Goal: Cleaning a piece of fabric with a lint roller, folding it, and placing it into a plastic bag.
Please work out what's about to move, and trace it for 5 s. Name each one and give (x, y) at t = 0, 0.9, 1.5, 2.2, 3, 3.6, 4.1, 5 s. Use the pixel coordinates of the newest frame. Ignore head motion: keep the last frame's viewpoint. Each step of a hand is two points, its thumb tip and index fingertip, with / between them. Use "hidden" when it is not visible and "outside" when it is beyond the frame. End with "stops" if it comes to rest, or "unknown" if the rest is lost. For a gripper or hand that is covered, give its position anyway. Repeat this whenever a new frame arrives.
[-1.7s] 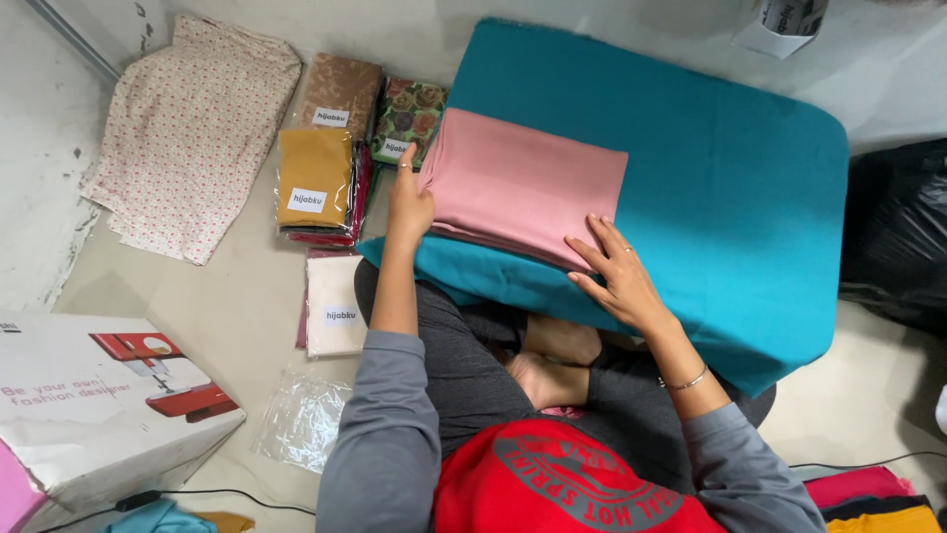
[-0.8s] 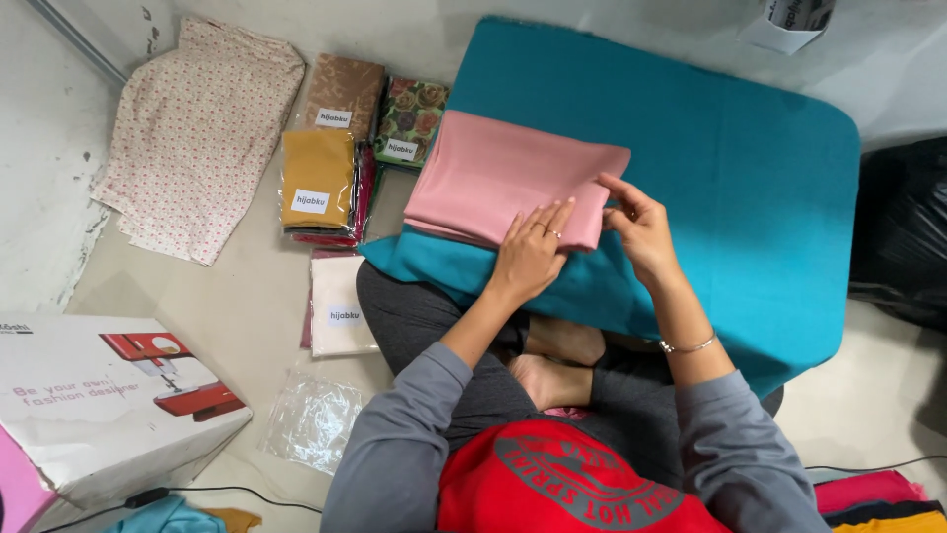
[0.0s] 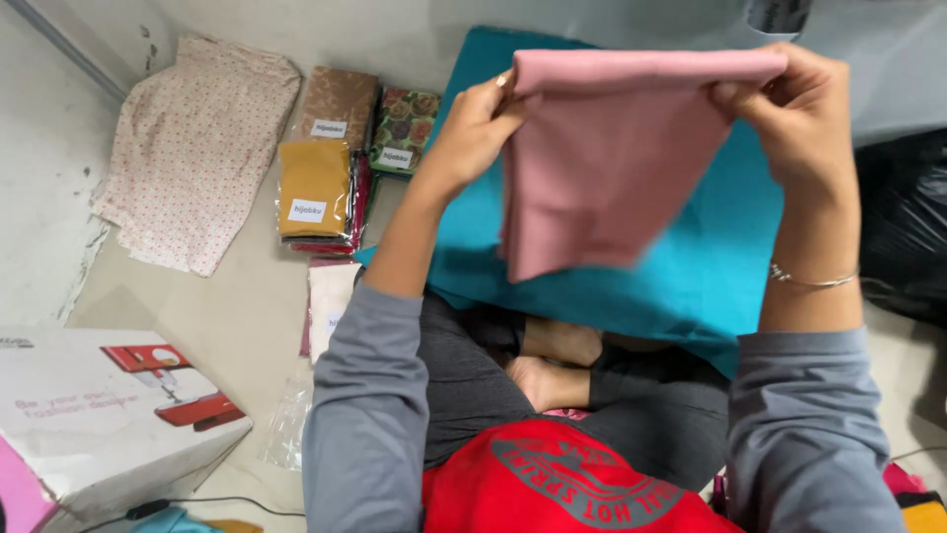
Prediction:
pink fabric: (614, 148) (626, 252) (635, 214) (635, 212) (634, 207) (631, 206) (658, 217) (657, 213)
left hand: (531, 101)/(543, 72) (549, 299)/(590, 294) (579, 223)/(574, 215) (588, 192)/(572, 179) (590, 183)/(561, 163) (611, 160)/(595, 144) (631, 190)/(656, 167) (602, 246)/(635, 189)
right hand: (720, 90)/(727, 86) (683, 327)/(660, 301) (701, 232)/(696, 246) (690, 213)/(694, 219) (693, 198)/(719, 169) (672, 190)/(685, 155) (665, 227)/(656, 156) (696, 259)/(701, 237)

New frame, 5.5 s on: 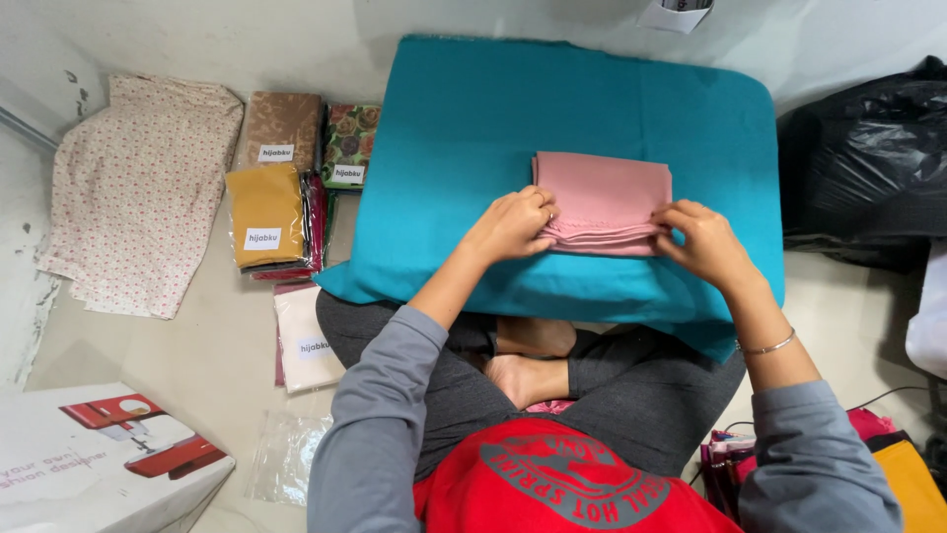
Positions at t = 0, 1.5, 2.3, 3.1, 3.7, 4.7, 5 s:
pink fabric: (602, 203) (614, 198) (594, 203) (594, 192) (593, 190) (598, 194) (584, 190)
left hand: (550, 244)/(556, 212) (547, 241)/(556, 241) (556, 197)/(542, 206) (533, 172)/(530, 160) (537, 168)/(520, 164) (582, 176)/(583, 161) (583, 192)/(579, 157)
right hand: (660, 238)/(658, 223) (714, 271)/(701, 254) (649, 203)/(645, 211) (652, 176)/(663, 156) (650, 186)/(638, 172) (641, 189)/(647, 160) (607, 183)/(617, 149)

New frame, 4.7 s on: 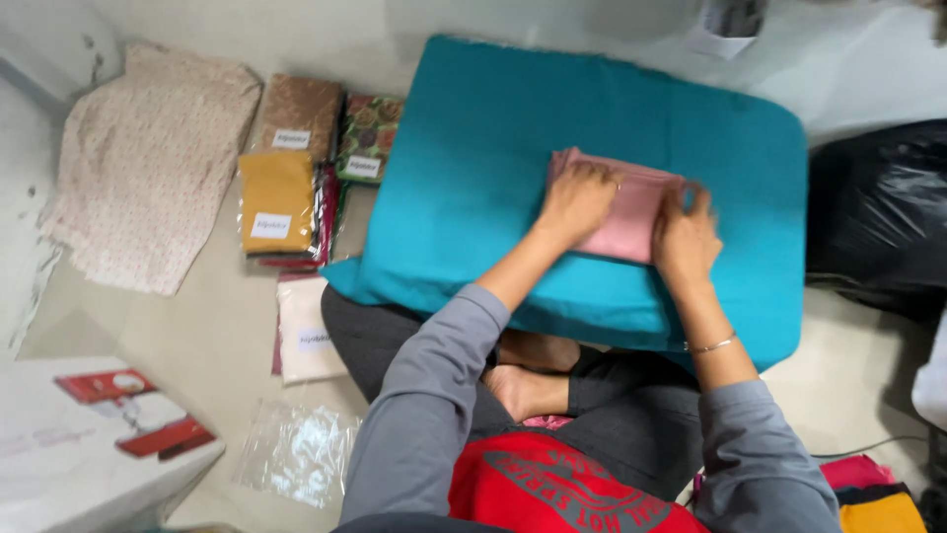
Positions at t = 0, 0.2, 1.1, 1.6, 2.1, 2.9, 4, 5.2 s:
clear plastic bag: hidden hidden hidden hidden hidden (488, 241) (496, 197) (484, 193)
right hand: (665, 207)/(675, 178) (632, 197)/(645, 163) (624, 199)/(643, 160) (629, 200)/(648, 162) (626, 207)/(658, 159) (567, 220)/(560, 207) (597, 213)/(596, 207) (650, 208)/(663, 181)

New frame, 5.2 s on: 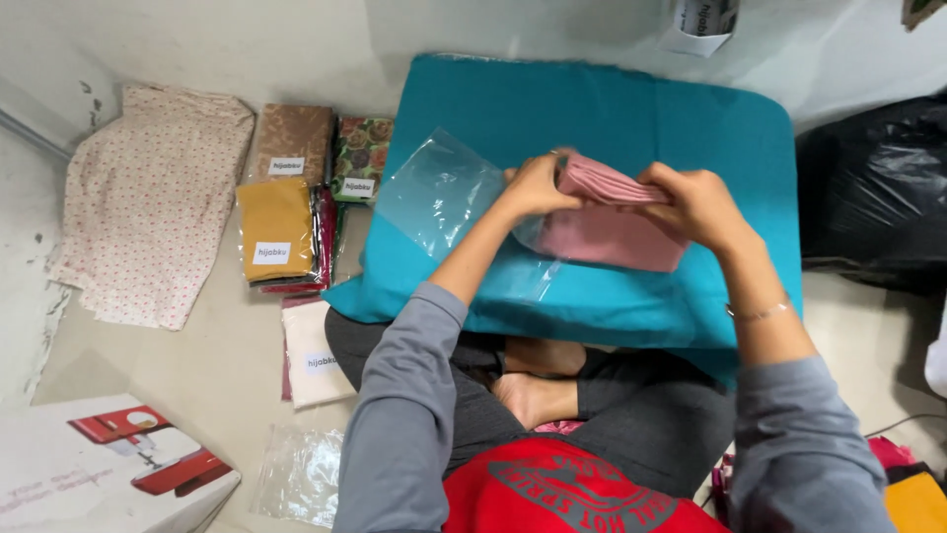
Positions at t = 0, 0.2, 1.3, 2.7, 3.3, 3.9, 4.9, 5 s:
pink fabric: (613, 216) (660, 225) (671, 272) (619, 306) (611, 296) (610, 283) (578, 263) (589, 265)
clear plastic bag: (466, 210) (466, 210) (466, 210) (504, 209) (515, 203) (534, 198) (525, 190) (534, 196)
left hand: (587, 206)/(566, 151) (613, 211)/(622, 174) (641, 236)/(642, 222) (544, 274)/(556, 250) (552, 275)/(578, 238) (556, 274)/(588, 239) (553, 255)/(499, 233) (567, 257)/(554, 222)
right hand: (633, 213)/(643, 186) (671, 240)/(684, 195) (714, 289)/(707, 278) (636, 316)/(634, 305) (616, 320)/(619, 303) (620, 298)/(622, 284) (603, 299)/(605, 280) (615, 303)/(617, 286)

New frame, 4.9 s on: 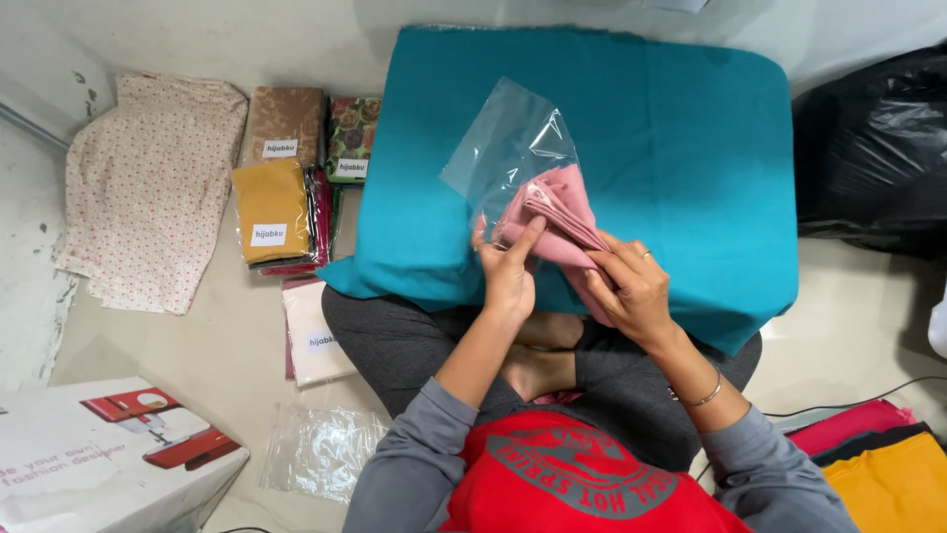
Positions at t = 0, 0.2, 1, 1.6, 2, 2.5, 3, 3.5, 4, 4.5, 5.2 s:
pink fabric: (562, 234) (574, 236) (649, 226) (605, 237) (607, 240) (640, 225) (631, 245) (635, 238) (614, 231) (600, 217) (565, 191)
clear plastic bag: (511, 163) (519, 169) (624, 149) (555, 141) (558, 144) (596, 125) (573, 153) (584, 166) (566, 166) (567, 177) (551, 181)
left hand: (538, 227)/(484, 207) (552, 229)/(539, 194) (580, 204)/(606, 195) (570, 201)/(580, 199) (571, 202)/(582, 199) (576, 189)/(606, 188) (569, 213)/(589, 203) (584, 227)/(596, 216) (574, 224)/(592, 219) (585, 241)/(599, 236) (584, 257)/(592, 239)
right hand: (589, 269)/(590, 250) (601, 274)/(603, 256) (681, 246)/(682, 222) (590, 240)/(596, 204) (586, 221)/(610, 192) (664, 280)/(675, 258) (650, 286)/(642, 267) (646, 273)/(644, 253) (626, 264)/(629, 250) (626, 235)/(623, 218) (596, 211)/(590, 199)

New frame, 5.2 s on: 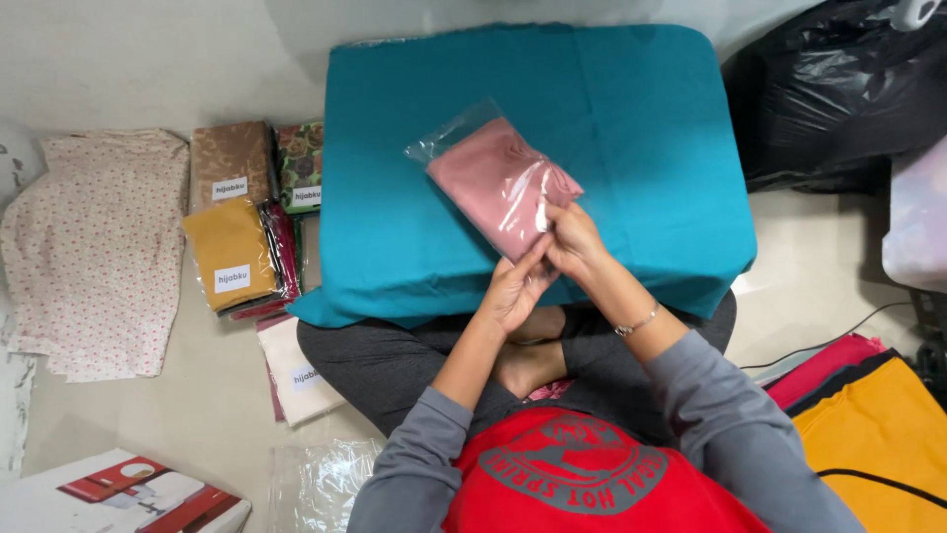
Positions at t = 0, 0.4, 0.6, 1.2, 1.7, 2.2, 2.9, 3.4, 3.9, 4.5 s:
pink fabric: (503, 187) (494, 183) (481, 169) (491, 173) stops
clear plastic bag: (493, 178) (487, 177) (484, 176) (500, 184) (509, 194) (507, 195) (506, 195) (511, 200) stops
left hand: (536, 247)/(542, 228) (527, 260)/(537, 257) (528, 262)/(539, 256) (545, 251)/(531, 234) (539, 246)/(535, 229) (542, 238)/(547, 216) (560, 239)/(571, 217) (504, 168)/(494, 137) (519, 192)/(496, 145) (523, 275)/(537, 260)
right hand: (542, 199)/(535, 189) (538, 192)/(523, 188) (524, 178)/(511, 170) (560, 192)/(548, 201) (558, 246)/(548, 237) (522, 248)/(510, 212) (477, 187)/(485, 145) (486, 188)/(487, 148) (552, 248)/(544, 208) (591, 275)/(582, 251)

